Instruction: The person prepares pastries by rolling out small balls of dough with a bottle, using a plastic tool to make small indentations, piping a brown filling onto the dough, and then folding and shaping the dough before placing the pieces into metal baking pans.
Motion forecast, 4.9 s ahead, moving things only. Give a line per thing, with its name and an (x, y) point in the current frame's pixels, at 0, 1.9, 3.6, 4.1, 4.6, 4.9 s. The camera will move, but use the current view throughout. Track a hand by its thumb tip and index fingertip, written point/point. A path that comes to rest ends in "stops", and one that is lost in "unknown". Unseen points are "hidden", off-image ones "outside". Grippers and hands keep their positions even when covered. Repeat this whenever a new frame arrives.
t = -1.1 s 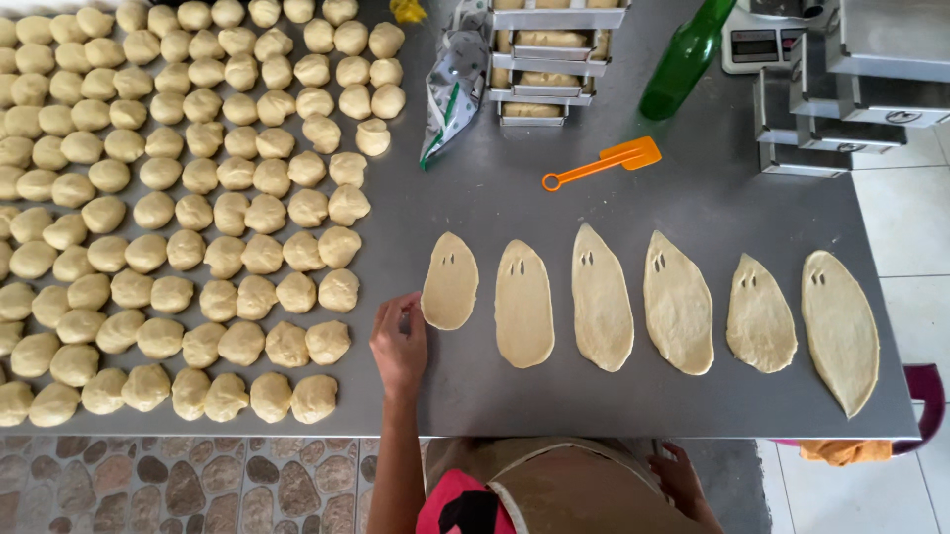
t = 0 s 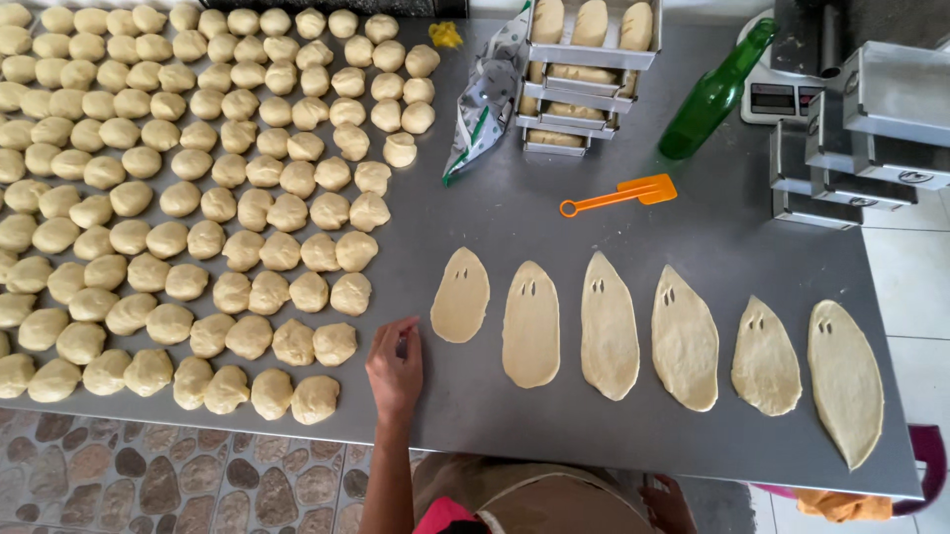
silver and green filling pouch: (487, 96) (487, 96) (487, 96) (491, 88) (426, 149) (436, 278)
left hand: (410, 331)/(417, 320) (406, 338)/(411, 328) (460, 191)/(456, 167) (502, 121)/(473, 84) (426, 154)/(413, 137) (433, 289)/(436, 293)

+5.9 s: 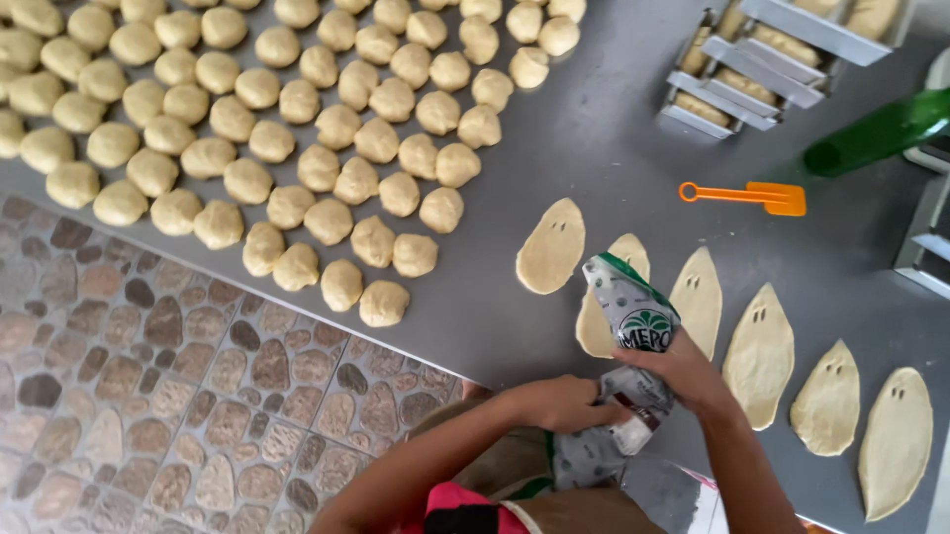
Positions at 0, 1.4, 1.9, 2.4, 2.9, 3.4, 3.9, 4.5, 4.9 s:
silver and green filling pouch: (623, 371) (656, 372) (645, 407) (686, 416) (719, 441) (788, 462) (790, 480) (845, 515) (885, 526)
left hand: (633, 413)/(601, 424) (611, 380)/(629, 352) (632, 415)/(636, 389) (667, 425)/(667, 397) (722, 454)/(714, 427) (790, 484)/(776, 456) (808, 505)/(790, 474) outside/(844, 504) outside/(879, 515)
right hand: (619, 348)/(630, 313) (661, 318)/(670, 332) (638, 370)/(665, 376) (679, 382)/(693, 391) (717, 402)/(736, 417) (791, 422)/(799, 432) (798, 437)/(804, 450) (868, 483)/(859, 494) (908, 501)/(893, 501)

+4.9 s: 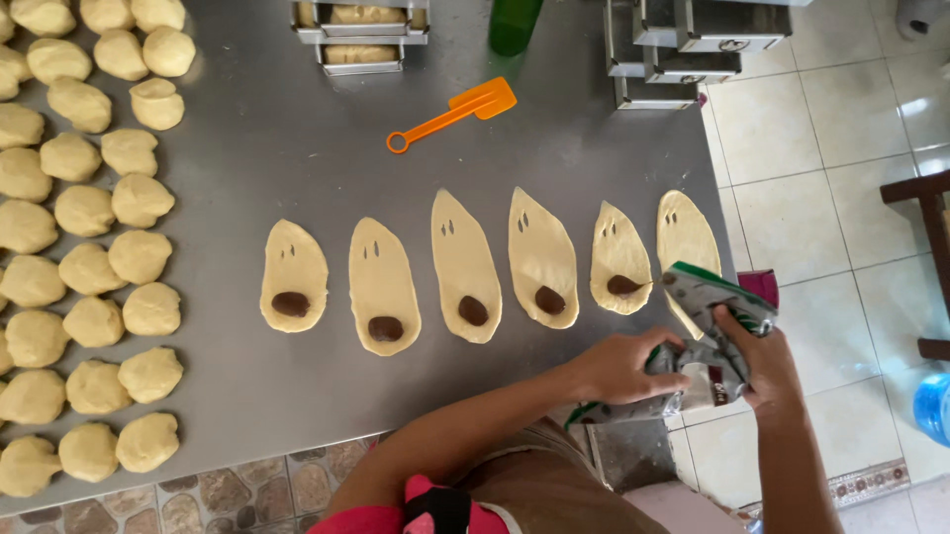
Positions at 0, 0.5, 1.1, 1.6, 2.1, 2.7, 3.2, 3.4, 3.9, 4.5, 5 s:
silver and green filling pouch: (705, 349) (736, 370) (629, 296) (232, 78) (230, 50) stops
small oval slit dough piece: (294, 277) (294, 277) (294, 277) (294, 277) (294, 277) (304, 274) (299, 271) (298, 258) (296, 243) (300, 216) (286, 217)
left hand: (682, 383)/(681, 354) (737, 393)/(724, 366) (564, 360)/(585, 325) (210, 165)/(210, 126) (274, 125)/(251, 92) (294, 314)/(283, 314) (287, 293)/(285, 268) (263, 276)/(257, 260) (271, 250)/(262, 231) (283, 216)/(285, 214) (384, 353)/(361, 345)
right hand: (713, 315)/(712, 317) (752, 333)/(751, 341) (638, 284)/(627, 233) (251, 41)/(247, 2) (373, 366)/(374, 353) (336, 320)/(355, 315) (332, 298)/(335, 274) (345, 262)/(349, 245) (336, 234)/(340, 221) (325, 207)/(335, 207) (423, 355)/(448, 347)

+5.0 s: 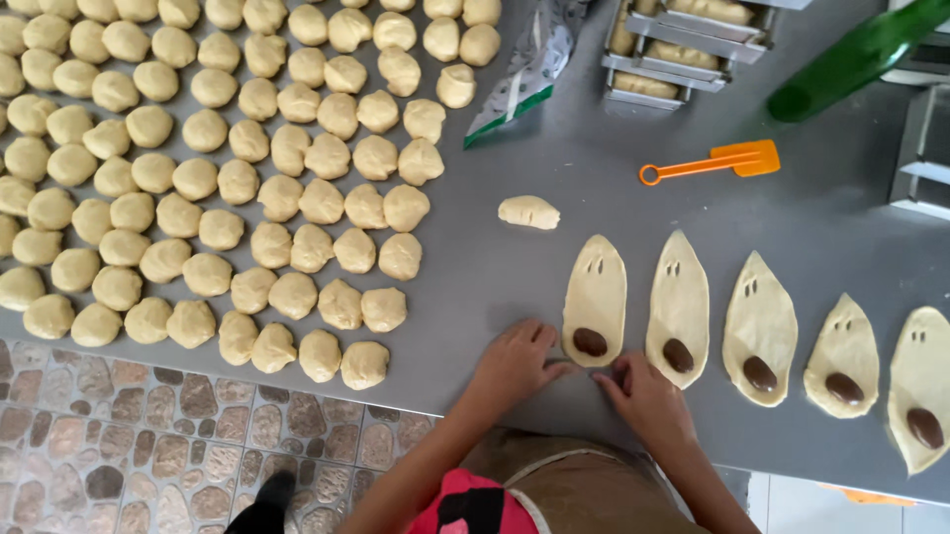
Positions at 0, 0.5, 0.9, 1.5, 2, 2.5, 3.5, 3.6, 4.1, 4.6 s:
oblong slit dough piece: (595, 301) (599, 293) (599, 285) (601, 266) (603, 238) (606, 230) stops
long pointed slit dough piece: (678, 309) (678, 309) (678, 309) (678, 309) (678, 309) (678, 309) (684, 292) (688, 289) (686, 280) (682, 264)
left hand: (573, 363)/(548, 346) (576, 305)/(577, 295) (575, 305)/(576, 290) (578, 267)/(578, 259) (585, 229)/(583, 221) (612, 335)/(597, 324) (653, 328)/(655, 305) (654, 309)/(650, 296) (658, 285)/(650, 280) (656, 261)/(651, 254)
right hand: (598, 376)/(620, 376) (619, 307)/(626, 296) (615, 313)/(622, 296) (626, 279)/(628, 269) (629, 239)/(632, 231) (692, 358)/(701, 365) (693, 329)/(696, 308) (705, 309)/(704, 298) (702, 286)/(699, 275) (699, 272)/(697, 266)

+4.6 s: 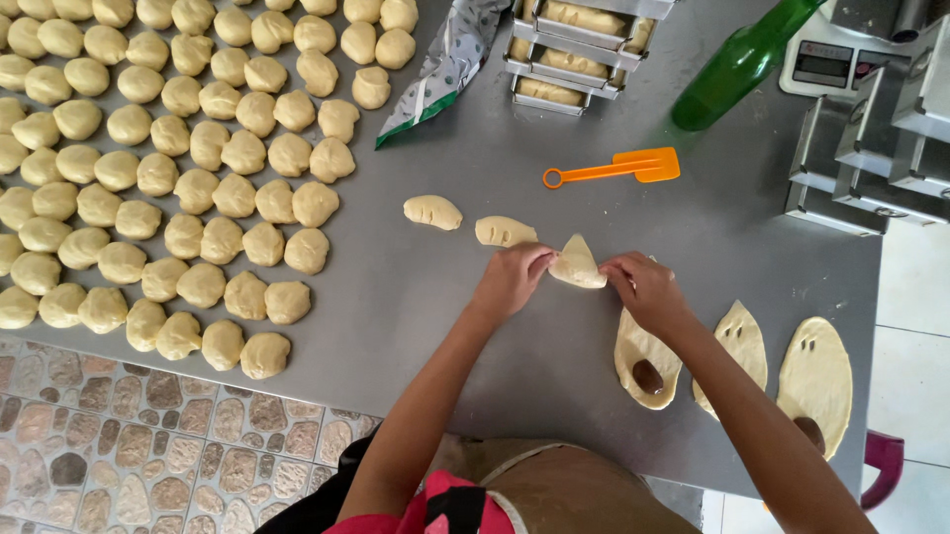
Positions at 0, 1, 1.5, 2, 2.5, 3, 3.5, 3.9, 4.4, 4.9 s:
long pointed slit dough piece: (576, 266) (582, 239) stops
wide leaf-shaped slit dough piece: (649, 338) (649, 338) (656, 319) (657, 304) (658, 290) (660, 263) stops
left hand: (558, 263)/(554, 255) (625, 393)/(605, 372) (629, 329)/(630, 324) (631, 308)/(628, 299) (632, 288)/(632, 278) (642, 254)/(633, 251) (686, 378)/(665, 369) (720, 384)/(704, 375) (708, 370)/(713, 345) (719, 352)/(725, 319)
right hand: (601, 275)/(603, 269) (655, 417)/(677, 424) (683, 340)/(689, 331) (682, 324)/(690, 313) (682, 302)/(680, 288) (674, 257)/(684, 251) (737, 411)/(745, 427) (751, 401)/(761, 400) (745, 391)/(750, 357) (756, 358)/(758, 329)

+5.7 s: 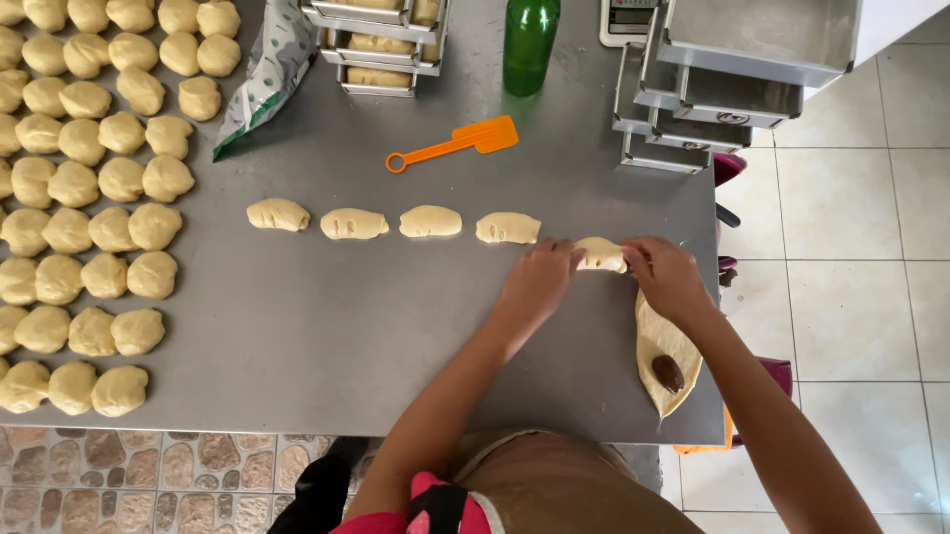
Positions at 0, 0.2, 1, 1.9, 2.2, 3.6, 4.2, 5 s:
large oval slit dough piece: (668, 346) (668, 346) (670, 311) (670, 295) (671, 295) (668, 252) stops
rectangular metal baking pan: (760, 31) (760, 31) (760, 31) (760, 31) (760, 31) (760, 31) (757, 23) (395, 352)
rectangular metal baking pan: (739, 93) (739, 93) (739, 93) (739, 93) (739, 93) (739, 93) (739, 99) (553, 356)
left hand: (584, 257)/(571, 250) (603, 318)/(590, 304) (654, 329)/(655, 311) (647, 316)/(646, 291) (653, 303)/(646, 282) (661, 288)/(651, 247) (533, 329)/(541, 303) (361, 351)/(354, 341)
right hand: (627, 252)/(632, 248) (701, 338)/(702, 342) (692, 331)/(693, 317) (703, 310)/(698, 293) (695, 316)/(691, 293) (700, 250)/(710, 223) (732, 117)/(705, 138) (560, 411)/(539, 424)

